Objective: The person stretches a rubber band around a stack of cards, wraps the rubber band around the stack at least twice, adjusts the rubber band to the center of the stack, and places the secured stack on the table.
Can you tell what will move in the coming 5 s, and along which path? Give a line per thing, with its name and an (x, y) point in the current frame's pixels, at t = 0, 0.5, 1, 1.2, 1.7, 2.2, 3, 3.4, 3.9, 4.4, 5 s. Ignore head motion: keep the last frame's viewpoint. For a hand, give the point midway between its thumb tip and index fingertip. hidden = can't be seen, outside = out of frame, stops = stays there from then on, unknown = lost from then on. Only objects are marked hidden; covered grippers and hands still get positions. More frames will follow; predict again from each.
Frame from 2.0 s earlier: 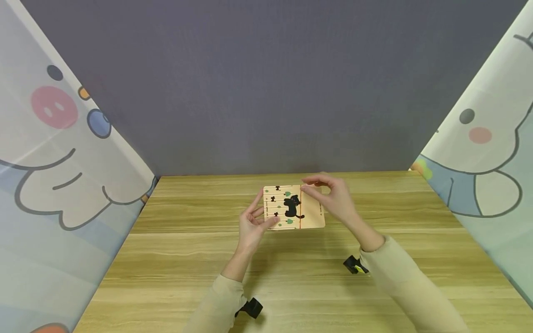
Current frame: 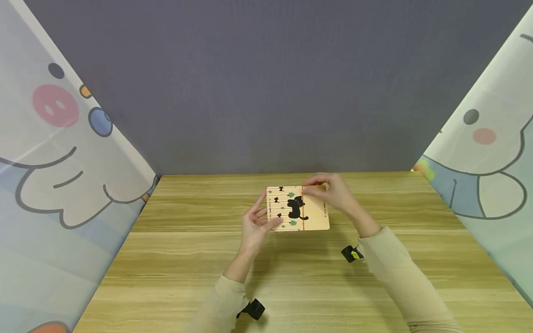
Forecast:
stack of cream cards with black cat picture: (297, 208) (300, 210) (300, 209) (301, 210) (299, 212) (294, 207) (286, 198) (287, 195) (289, 196) stops
red rubber band: (303, 208) (304, 210) (303, 209) (303, 210) (302, 212) (296, 207) (289, 198) (289, 195) (292, 196) stops
left hand: (273, 207) (277, 208) (275, 208) (277, 208) (275, 209) (270, 207) (262, 198) (262, 195) (264, 196) stops
right hand: (304, 191) (298, 194) (303, 193) (300, 195) (303, 190) (312, 188) (313, 219) (304, 230) (298, 221) (290, 224) (290, 228)

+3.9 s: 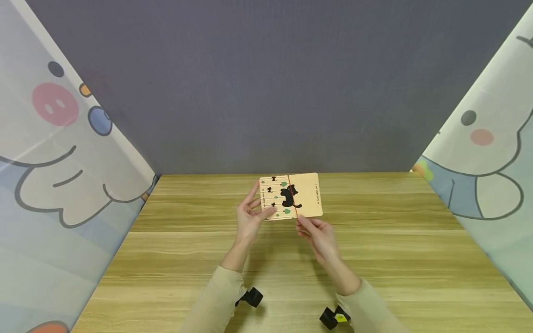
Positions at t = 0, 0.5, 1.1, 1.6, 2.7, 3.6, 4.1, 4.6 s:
stack of cream cards with black cat picture: (291, 196) (295, 199) (293, 199) (292, 201) (292, 204) (290, 206) (289, 210) (289, 215)
red rubber band: (293, 196) (295, 199) (293, 199) (292, 201) (292, 204) (289, 206) (288, 210) (288, 215)
left hand: (265, 196) (269, 198) (268, 199) (268, 201) (268, 203) (268, 204) (269, 209) (270, 213)
right hand: (299, 221) (291, 224) (291, 229) (317, 214) (318, 201) (311, 202) (308, 207) (309, 213)

